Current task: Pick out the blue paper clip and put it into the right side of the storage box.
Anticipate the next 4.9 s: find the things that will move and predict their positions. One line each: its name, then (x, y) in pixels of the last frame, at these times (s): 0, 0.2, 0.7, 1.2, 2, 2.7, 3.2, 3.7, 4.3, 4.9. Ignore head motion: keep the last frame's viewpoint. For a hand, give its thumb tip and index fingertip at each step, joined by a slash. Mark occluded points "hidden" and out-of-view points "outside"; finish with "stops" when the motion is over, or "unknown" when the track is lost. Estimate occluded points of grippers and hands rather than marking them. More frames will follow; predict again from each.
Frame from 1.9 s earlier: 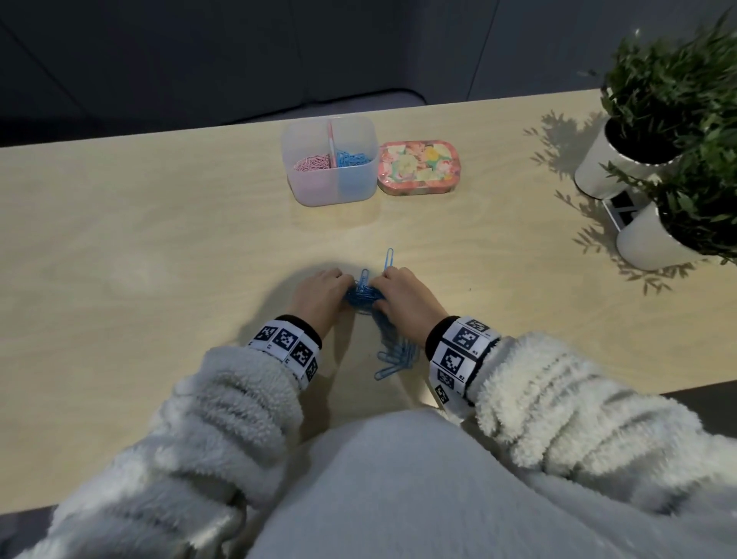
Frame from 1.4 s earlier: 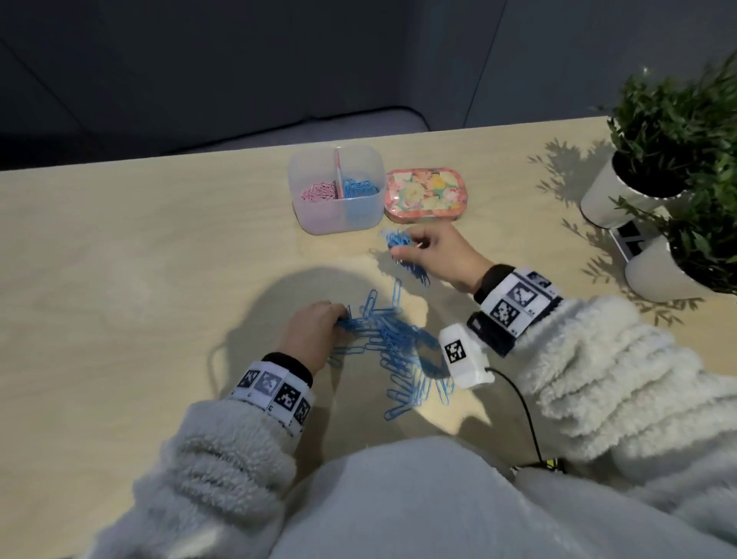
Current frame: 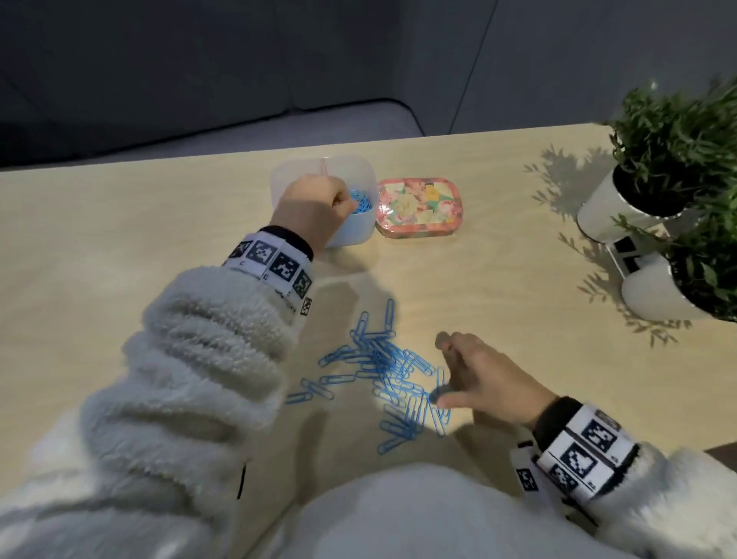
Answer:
bunch of blue paper clips: hidden hidden hidden (362, 359) (383, 214) hidden hidden hidden hidden hidden
bunch of blue paper clips: hidden hidden hidden (348, 358) (345, 349) (349, 345) (345, 303) (348, 175) hidden hidden
bunch of blue paper clips: hidden hidden hidden hidden (378, 368) (378, 368) (374, 364) (370, 371) (364, 371) (381, 198)
left hand: (351, 201)/(340, 214) (312, 357)/(300, 338) (356, 392)/(342, 323) (344, 356)/(347, 345) (343, 354)/(344, 345) (339, 348)/(345, 335) (339, 307)/(340, 298) (345, 182)/(336, 181) (349, 306)/(350, 289) (343, 333)/(347, 325)
right hand: (433, 406)/(439, 359) (419, 443)/(429, 348) (382, 380)/(402, 308) (370, 366)/(361, 350) (365, 203)/(367, 204) (400, 251)/(403, 263) (359, 388)/(373, 355) (377, 382)/(375, 367) (403, 396)/(396, 388) (385, 202)/(382, 205)

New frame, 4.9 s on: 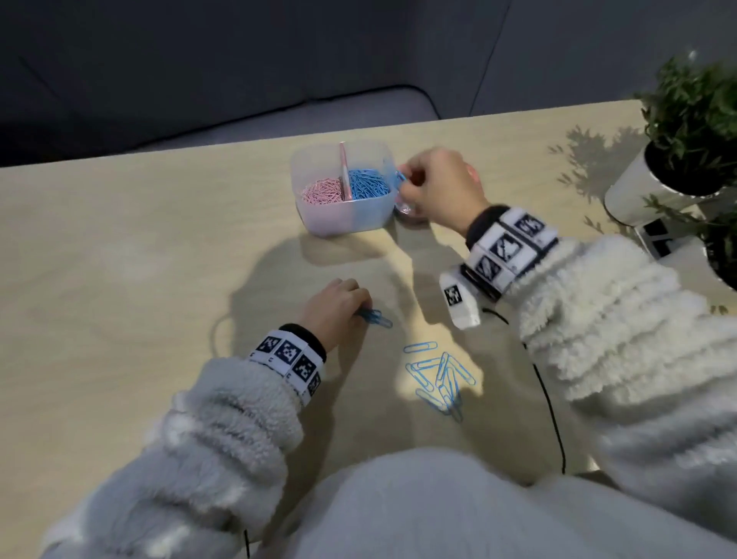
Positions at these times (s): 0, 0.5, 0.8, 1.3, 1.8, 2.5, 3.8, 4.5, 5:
bunch of blue paper clips: (373, 316) (374, 316) (377, 318) (404, 336) (375, 179) hidden hidden hidden hidden
bunch of blue paper clips: (442, 385) (442, 385) (446, 388) (430, 370) (442, 359) (369, 147) hidden hidden hidden
blue paper clip: hidden hidden hidden hidden (409, 354) (409, 354) (394, 327) hidden hidden
few blue paper clips: hidden hidden hidden (424, 336) (424, 336) (424, 336) (427, 354) (415, 268) hidden
left hand: (362, 316)/(366, 308) (358, 313)/(363, 309) (360, 316)/(367, 311) (400, 337)/(399, 331) (375, 176)/(354, 181) (389, 334)/(388, 323) (380, 327)/(387, 323) (314, 161)/(292, 136) (299, 175)/(320, 188)
right hand: (404, 183)/(401, 187) (442, 279)/(457, 288) (428, 397)/(461, 370) (444, 376)/(441, 379) (450, 360)/(448, 359) (367, 161)/(378, 154) (439, 354)/(432, 350) (420, 271)/(422, 272) (452, 153)/(459, 163)

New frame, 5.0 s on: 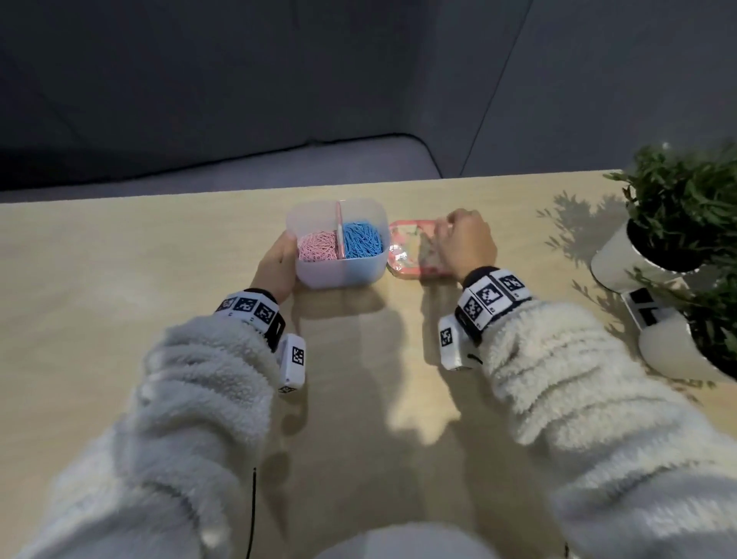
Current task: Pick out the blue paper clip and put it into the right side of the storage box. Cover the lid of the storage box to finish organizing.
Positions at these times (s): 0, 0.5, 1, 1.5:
translucent divided storage box: (337, 243) (336, 244) (346, 279) (356, 306)
pink floral lid: (428, 248) (432, 244) (402, 242) (357, 274)
left hand: (294, 231)/(313, 242) (292, 233)/(310, 244) (302, 269)/(315, 268) (307, 249)/(299, 247)
right hand: (443, 217)/(450, 225) (446, 246)/(474, 243) (436, 225)/(453, 200) (385, 250)/(406, 231)

